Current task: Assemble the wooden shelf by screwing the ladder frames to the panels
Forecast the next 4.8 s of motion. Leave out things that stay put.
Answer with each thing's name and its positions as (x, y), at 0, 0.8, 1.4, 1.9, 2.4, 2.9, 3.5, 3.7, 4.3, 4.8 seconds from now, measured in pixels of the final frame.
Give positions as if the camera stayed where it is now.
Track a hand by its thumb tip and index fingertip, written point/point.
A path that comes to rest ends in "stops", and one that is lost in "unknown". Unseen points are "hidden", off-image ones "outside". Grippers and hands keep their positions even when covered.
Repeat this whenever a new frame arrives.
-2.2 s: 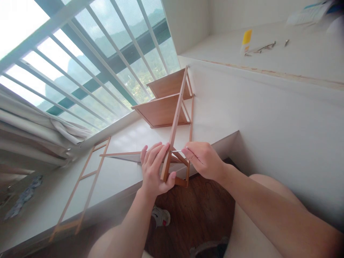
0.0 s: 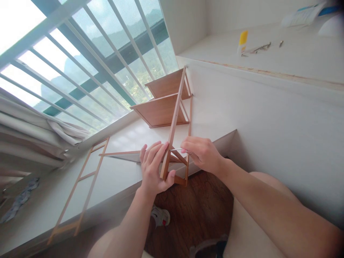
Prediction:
right hand: (185, 150)/(184, 155) (184, 151)/(181, 155) (185, 145)/(192, 162) (183, 152)/(186, 156) (183, 152)/(186, 156) (182, 152)/(181, 155) (183, 146)/(189, 164) (185, 141)/(190, 161) (183, 151)/(189, 158) (183, 151)/(182, 153)

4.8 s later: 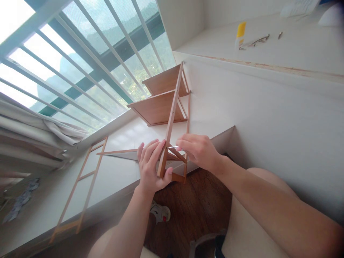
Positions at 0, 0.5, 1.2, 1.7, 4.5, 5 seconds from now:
small metal hex key: (174, 147) (174, 148) (175, 147) (174, 147) (212, 165) (231, 189)
right hand: (180, 148)/(179, 151) (177, 149)/(182, 153) (180, 142)/(188, 160) (179, 142)/(188, 161) (215, 166)/(220, 173) (237, 198)/(239, 207)

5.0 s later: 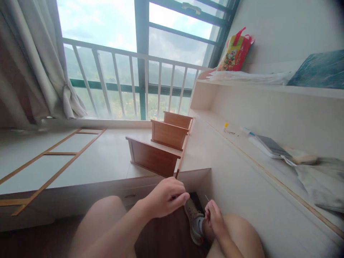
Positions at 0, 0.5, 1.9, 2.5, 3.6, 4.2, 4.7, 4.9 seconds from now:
small metal hex key: (207, 199) (199, 183) (188, 159) (188, 159) (188, 159) (187, 158) (191, 155) (190, 158)
left hand: (187, 198)/(181, 210) (174, 167)/(172, 177) (178, 158)/(178, 154) stops
right hand: (210, 203)/(208, 213) (201, 186)/(200, 192) (191, 162)/(191, 168) (191, 161)/(191, 166) (191, 162)/(190, 163) (192, 158)/(193, 168) (194, 155)/(197, 164) (193, 159)/(195, 167)

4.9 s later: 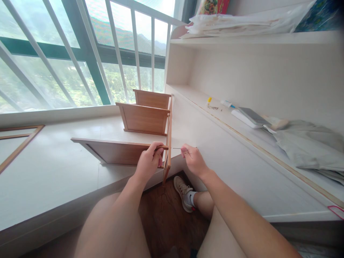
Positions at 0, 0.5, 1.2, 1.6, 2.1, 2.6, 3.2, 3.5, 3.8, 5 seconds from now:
right hand: (182, 148)/(185, 157) (181, 149)/(181, 157) (179, 147)/(186, 156) (180, 147)/(187, 154) (182, 148)/(188, 157) (184, 148)/(184, 157) (182, 150)/(181, 158) (180, 149)/(182, 156) (177, 149)/(183, 156) (176, 141)/(180, 156)

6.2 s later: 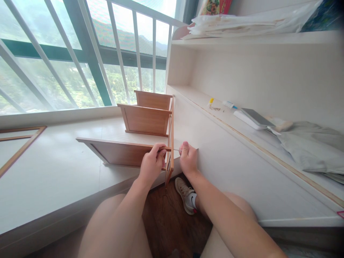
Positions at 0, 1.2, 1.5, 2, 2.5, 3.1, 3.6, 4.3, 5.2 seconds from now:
right hand: (185, 143)/(181, 154) (180, 142)/(181, 153) (183, 142)/(179, 153) (182, 140)/(179, 151) (180, 144)/(182, 155) (187, 154)/(181, 154) (186, 151)/(182, 157) (187, 152)/(183, 155) (188, 155)/(182, 149)

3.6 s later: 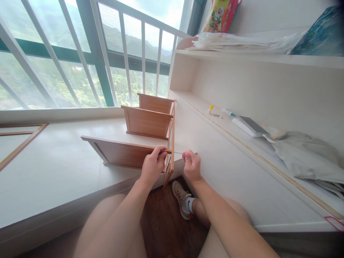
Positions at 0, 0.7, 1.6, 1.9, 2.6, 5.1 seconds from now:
small metal hex key: (179, 153) (180, 153) (180, 153) (180, 153) (186, 154) hidden
right hand: (187, 154)/(183, 160) (187, 155)/(183, 157) (188, 158)/(182, 152) (189, 157)/(183, 154) (194, 155)/(190, 158) unknown

